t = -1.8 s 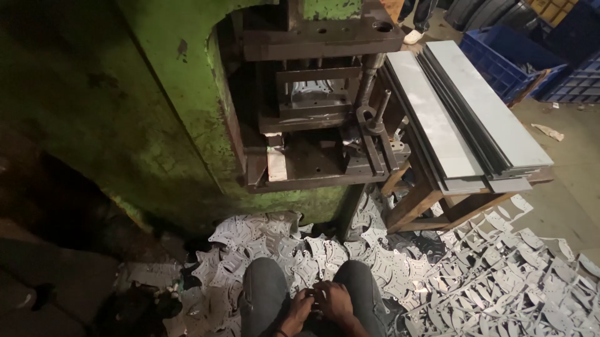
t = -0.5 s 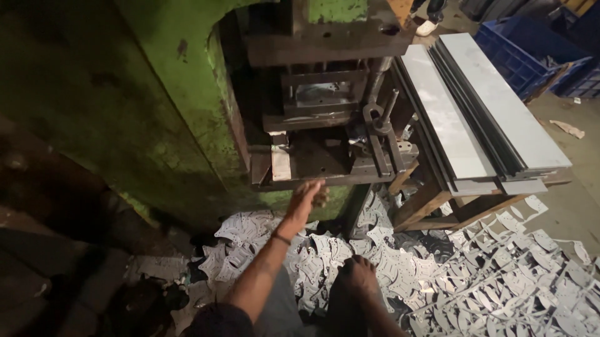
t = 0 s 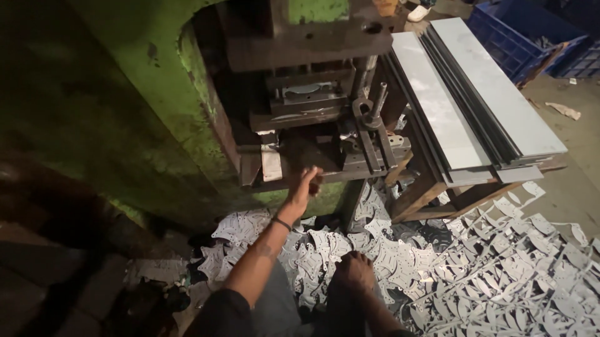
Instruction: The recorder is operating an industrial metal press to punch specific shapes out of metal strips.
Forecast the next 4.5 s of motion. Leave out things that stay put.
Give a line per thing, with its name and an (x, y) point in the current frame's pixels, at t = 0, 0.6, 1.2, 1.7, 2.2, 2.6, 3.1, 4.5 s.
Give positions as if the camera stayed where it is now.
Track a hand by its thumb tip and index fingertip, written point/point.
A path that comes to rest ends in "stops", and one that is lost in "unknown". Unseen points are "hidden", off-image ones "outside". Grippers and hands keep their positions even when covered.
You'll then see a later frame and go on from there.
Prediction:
long silver sheet-metal strip: (309, 91) (311, 95) (312, 100) (313, 112) (314, 119) (314, 129) stops
left hand: (313, 169)/(320, 174) (315, 188)/(320, 195) (314, 118)/(327, 135) (312, 119)/(325, 134) (320, 154)/(328, 156) (322, 170)/(334, 184) (323, 183)/(329, 188) (298, 136)/(306, 140)
right hand: (336, 264)/(343, 258) (337, 263)/(344, 258) (335, 263)/(342, 260) (335, 262)/(342, 258) (335, 262)/(341, 259) (344, 249)/(344, 249) (357, 164)/(347, 165) (334, 152)/(349, 139)

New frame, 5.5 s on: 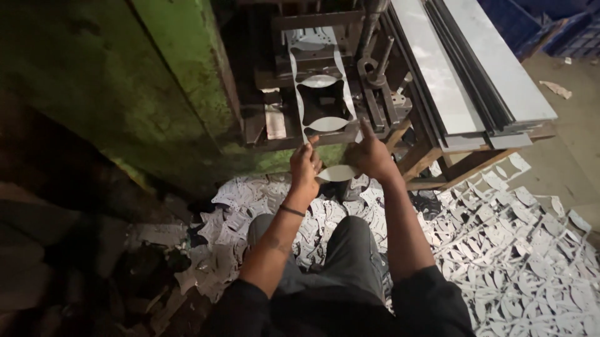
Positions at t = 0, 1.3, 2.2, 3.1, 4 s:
right hand: (350, 152)/(361, 121) (356, 138)/(357, 116) stops

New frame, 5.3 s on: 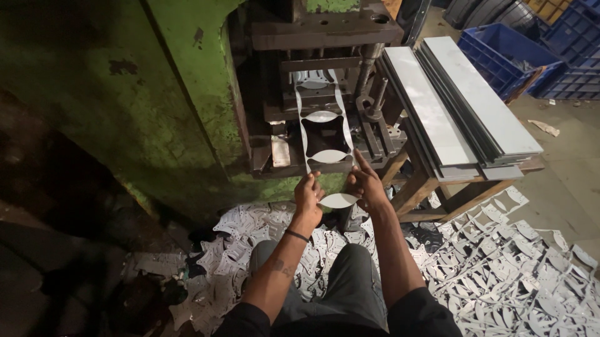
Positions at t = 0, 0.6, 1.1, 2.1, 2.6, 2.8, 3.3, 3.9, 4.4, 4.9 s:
long silver sheet-metal strip: (324, 135) (325, 135) (325, 135) (326, 135) (328, 135) (332, 143) (331, 161) stops
left hand: (311, 175)/(319, 175) (312, 174)/(320, 175) (312, 175)/(320, 175) (312, 175)/(319, 176) (314, 168)/(322, 169) (314, 174)/(326, 175) (320, 226)/(329, 229) stops
right hand: (356, 168)/(357, 151) (356, 168)/(357, 150) (356, 169)/(357, 151) (357, 169)/(358, 151) (367, 163)/(365, 147) (368, 169)/(370, 144) (372, 214)/(372, 189) (373, 220)/(372, 194) stops

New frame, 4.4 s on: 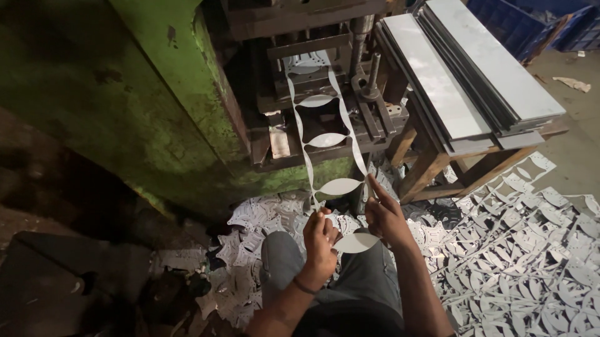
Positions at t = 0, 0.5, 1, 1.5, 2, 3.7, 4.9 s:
long silver sheet-metal strip: (328, 146) (329, 145) (331, 149) (345, 151) (369, 171) hidden hidden
left hand: (321, 212)/(329, 214) (322, 212)/(331, 214) (322, 211)/(332, 210) (308, 136)/(315, 131) (346, 174)/(339, 152) (305, 252)/(314, 249) (316, 254)/(320, 252)
right hand: (370, 200)/(370, 176) (372, 200)/(372, 176) (375, 199)/(375, 175) (405, 206)/(403, 174) (438, 255)/(438, 221) (422, 309)/(426, 293) (353, 251)/(358, 239)

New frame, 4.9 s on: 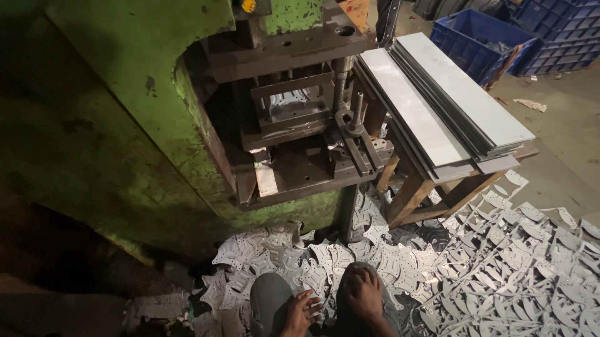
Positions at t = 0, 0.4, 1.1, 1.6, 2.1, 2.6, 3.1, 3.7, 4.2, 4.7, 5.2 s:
long silver sheet-metal strip: (408, 118) (408, 118) (408, 118) (408, 118) (408, 118) hidden hidden (295, 118) (298, 131) (301, 139) (302, 149)
left hand: (307, 293)/(312, 289) (309, 291)/(313, 288) (309, 291)/(313, 289) (310, 284)/(313, 285) (299, 175)/(305, 183) (298, 188)/(303, 193) (303, 183)/(307, 189) (301, 134)/(316, 145) (302, 137)/(313, 146) (311, 170)/(322, 173) (316, 183)/(330, 195)
right hand: (346, 288)/(349, 274) (347, 286)/(351, 274) (346, 285)/(350, 271) (346, 286)/(349, 271) (344, 284)/(354, 272) (345, 281)/(353, 267) (343, 283)/(356, 264) (342, 280)/(354, 264) (346, 279)/(353, 266) (341, 282)/(355, 267) (356, 233)/(354, 228)

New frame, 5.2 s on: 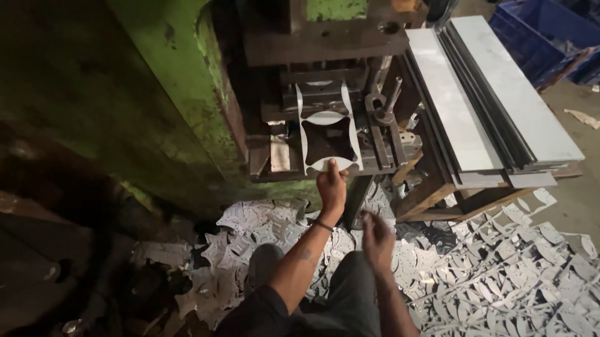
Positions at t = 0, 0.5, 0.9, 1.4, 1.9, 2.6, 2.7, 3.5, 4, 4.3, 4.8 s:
long silver sheet-metal strip: (326, 122) (321, 114) (320, 129) (321, 131) (323, 130) (325, 137) (328, 136) (325, 164) stops
left hand: (332, 159)/(345, 174) (296, 145)/(310, 162) (306, 154)/(315, 160) (304, 162)/(314, 164) (305, 160)/(314, 162) (307, 151)/(314, 149) (309, 145)/(317, 138) (312, 214)/(323, 206) (313, 212)/(324, 207) (311, 212)/(320, 215) (315, 206)/(324, 191)
right hand: (366, 217)/(364, 211) (348, 123)/(354, 106) (354, 173)/(356, 153) (352, 182)/(359, 159) (352, 177)/(360, 156) (357, 172)/(364, 149) (362, 165)/(368, 144) (363, 234)/(372, 208) (365, 235)/(373, 208) (364, 234)/(373, 206) (373, 227)/(382, 199)

